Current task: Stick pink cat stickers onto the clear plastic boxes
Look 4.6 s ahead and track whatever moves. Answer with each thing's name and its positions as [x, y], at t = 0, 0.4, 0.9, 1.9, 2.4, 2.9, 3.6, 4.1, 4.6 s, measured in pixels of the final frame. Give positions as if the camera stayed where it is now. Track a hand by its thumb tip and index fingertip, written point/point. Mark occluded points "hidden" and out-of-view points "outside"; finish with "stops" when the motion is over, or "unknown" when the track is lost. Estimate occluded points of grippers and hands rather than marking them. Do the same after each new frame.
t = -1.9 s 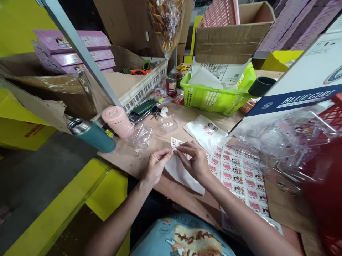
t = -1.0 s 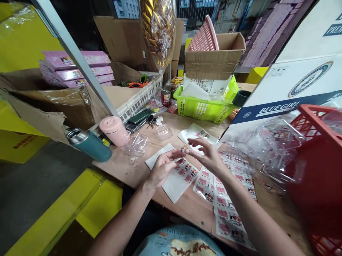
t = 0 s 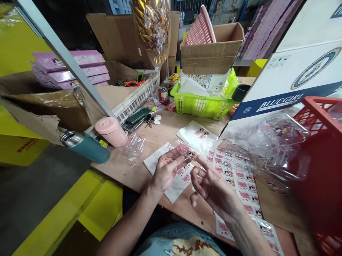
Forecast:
white sticker backing sheet: [168, 174] [168, 174] [168, 174] [168, 164] [174, 182] [174, 171] [175, 154] stops
pink cat sticker: hidden hidden hidden hidden hidden [174, 155] [184, 147] [206, 134] [143, 115]
left hand: [185, 157]/[186, 150] [187, 160]/[188, 153] [181, 154]/[185, 153] [173, 166]/[174, 164] [169, 154]/[167, 153] [169, 161]/[171, 157] [182, 151]/[185, 147] [161, 160]/[159, 147] [138, 151]/[129, 136]
right hand: [206, 171]/[195, 157] [202, 169]/[191, 157] [199, 169]/[189, 156] [201, 149]/[201, 140] [178, 156]/[179, 149] [173, 158]/[172, 155] [187, 149]/[186, 151] [216, 138]/[213, 136] [137, 150]/[145, 120]

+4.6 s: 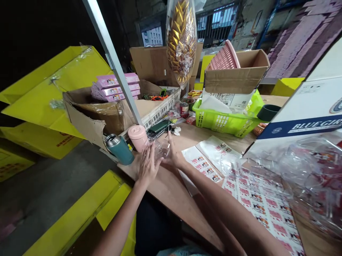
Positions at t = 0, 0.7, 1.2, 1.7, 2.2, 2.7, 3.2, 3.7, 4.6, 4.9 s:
white sticker backing sheet: [199, 165] [199, 165] [199, 165] [199, 165] [199, 165] [199, 165] [187, 168] [191, 175] [197, 158] [197, 158]
clear plastic box: [161, 148] [198, 164] [209, 176] [208, 176] [205, 175] [220, 186] hidden hidden hidden hidden
pink cat sticker: [169, 126] [222, 134] [216, 176] [212, 177] [210, 177] [228, 186] hidden hidden hidden hidden
left hand: [161, 157]/[155, 143] [208, 176]/[209, 175] [221, 184]/[220, 179] [219, 185]/[220, 179] [214, 184]/[216, 179] [223, 188]/[227, 190] [199, 184]/[203, 184] [188, 169]/[184, 163] [200, 160]/[206, 157] [201, 164]/[212, 165]
right hand: [159, 157]/[170, 130] [210, 164]/[217, 142] [267, 215]/[223, 184] [254, 207]/[221, 183] [248, 202]/[216, 182] [229, 197]/[241, 171] [218, 171]/[226, 153] [210, 172]/[208, 163] [213, 163]/[210, 165] [214, 161]/[213, 162]

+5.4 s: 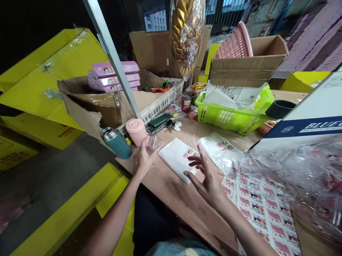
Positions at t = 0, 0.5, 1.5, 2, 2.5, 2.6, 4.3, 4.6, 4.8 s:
clear plastic box: [154, 145] [183, 149] [214, 169] [213, 168] [210, 166] [209, 166] hidden hidden hidden
clear plastic box: hidden [195, 153] [179, 150] stops
pink cat sticker: [196, 140] [209, 123] [220, 173] [214, 170] [211, 168] [210, 168] hidden hidden hidden
left hand: [159, 148]/[149, 136] [174, 141]/[176, 144] [218, 175]/[215, 162] [217, 175]/[217, 167] [214, 176]/[214, 167] [210, 172]/[212, 168] [185, 175]/[187, 167] [175, 177]/[176, 169] unknown
right hand: [185, 168]/[198, 143] [190, 163]/[216, 129] [257, 215]/[223, 176] [247, 203]/[219, 174] [237, 195]/[216, 172] [234, 193]/[214, 171] [306, 152]/[330, 134] unknown

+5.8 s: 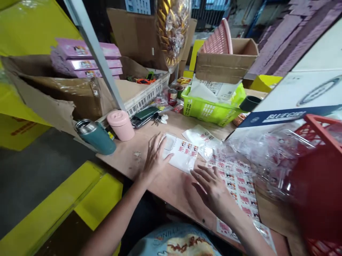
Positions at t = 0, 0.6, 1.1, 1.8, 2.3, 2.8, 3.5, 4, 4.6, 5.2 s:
white sticker backing sheet: [181, 153] [174, 158] [174, 180] [173, 183] [174, 176] [180, 170] [162, 152] [158, 143] [179, 131] [179, 131]
clear plastic box: [167, 144] [155, 133] [155, 133] [155, 133] [155, 133] [155, 133] [155, 133] [155, 133] [160, 135] [188, 152]
pink cat sticker: hidden hidden hidden [174, 165] [172, 158] [185, 153] [185, 149] [210, 131] [195, 139] [192, 154]
left hand: [170, 153]/[170, 144] [178, 172]/[178, 158] [174, 169]/[174, 156] [169, 164]/[167, 162] [168, 164]/[168, 162] [168, 161]/[168, 157] [186, 164]/[193, 152] [162, 156]/[166, 145] [167, 137]/[167, 138] [191, 158]/[192, 152]
right hand: [195, 180]/[190, 172] [191, 172]/[187, 169] [182, 166]/[179, 165] [182, 152]/[182, 139] [170, 165]/[168, 160] [190, 149]/[186, 154] [191, 155]/[187, 146] [214, 154]/[216, 138] [207, 163]/[199, 145] [214, 176]/[200, 159]

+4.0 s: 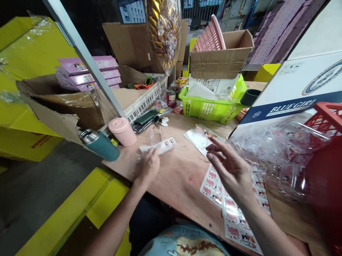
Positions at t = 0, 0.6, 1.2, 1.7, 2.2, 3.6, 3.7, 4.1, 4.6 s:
white sticker backing sheet: [158, 147] [178, 133] stops
clear plastic box: [155, 136] [160, 139] [188, 154] [188, 156] [188, 157] [186, 158] [186, 157] [190, 158] hidden
pink cat sticker: [204, 132] [192, 141] [190, 156] [190, 157] [190, 157] [188, 157] [189, 158] [191, 158] hidden
left hand: [163, 160]/[166, 149] [165, 141]/[166, 142] [189, 161]/[190, 155] [190, 161]/[191, 156] [190, 161]/[188, 159] [188, 161]/[188, 158] [185, 157]/[187, 157] [187, 158]/[189, 157] [185, 150]/[183, 144]
right hand: [211, 156]/[212, 139] [205, 165]/[197, 147] [213, 179]/[199, 161] [210, 179]/[198, 162] [212, 179]/[198, 161] [197, 179]/[195, 161] [196, 179]/[195, 161] [194, 178]/[194, 158] [292, 128]/[312, 108]

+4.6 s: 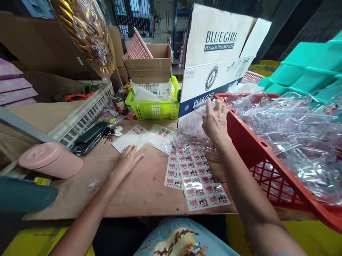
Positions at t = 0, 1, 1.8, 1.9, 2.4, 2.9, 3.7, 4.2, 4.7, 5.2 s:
white sticker backing sheet: [131, 139] [137, 181] [139, 193] [134, 195] [134, 196] [139, 190] [125, 170] stops
clear plastic box: hidden hidden hidden hidden hidden hidden hidden hidden [174, 146] [162, 161]
pink cat sticker: hidden hidden [142, 171] [141, 170] [137, 168] [151, 162] [160, 146] [161, 156] [187, 150] [166, 160]
left hand: [143, 153]/[140, 149] [155, 192]/[152, 174] [131, 174]/[131, 174] [131, 173]/[131, 174] [135, 173]/[139, 171] [138, 173]/[139, 174] [142, 160]/[146, 160] [162, 162]/[168, 158] [177, 149]/[179, 150] [165, 156]/[169, 157]
right hand: [203, 113]/[208, 99] [149, 165]/[145, 157] [143, 160]/[141, 152] [142, 164]/[140, 159] [136, 172]/[135, 169] [148, 154]/[148, 161] [162, 144]/[160, 147] [166, 159]/[163, 162] [192, 158]/[193, 148] [173, 169]/[189, 136]

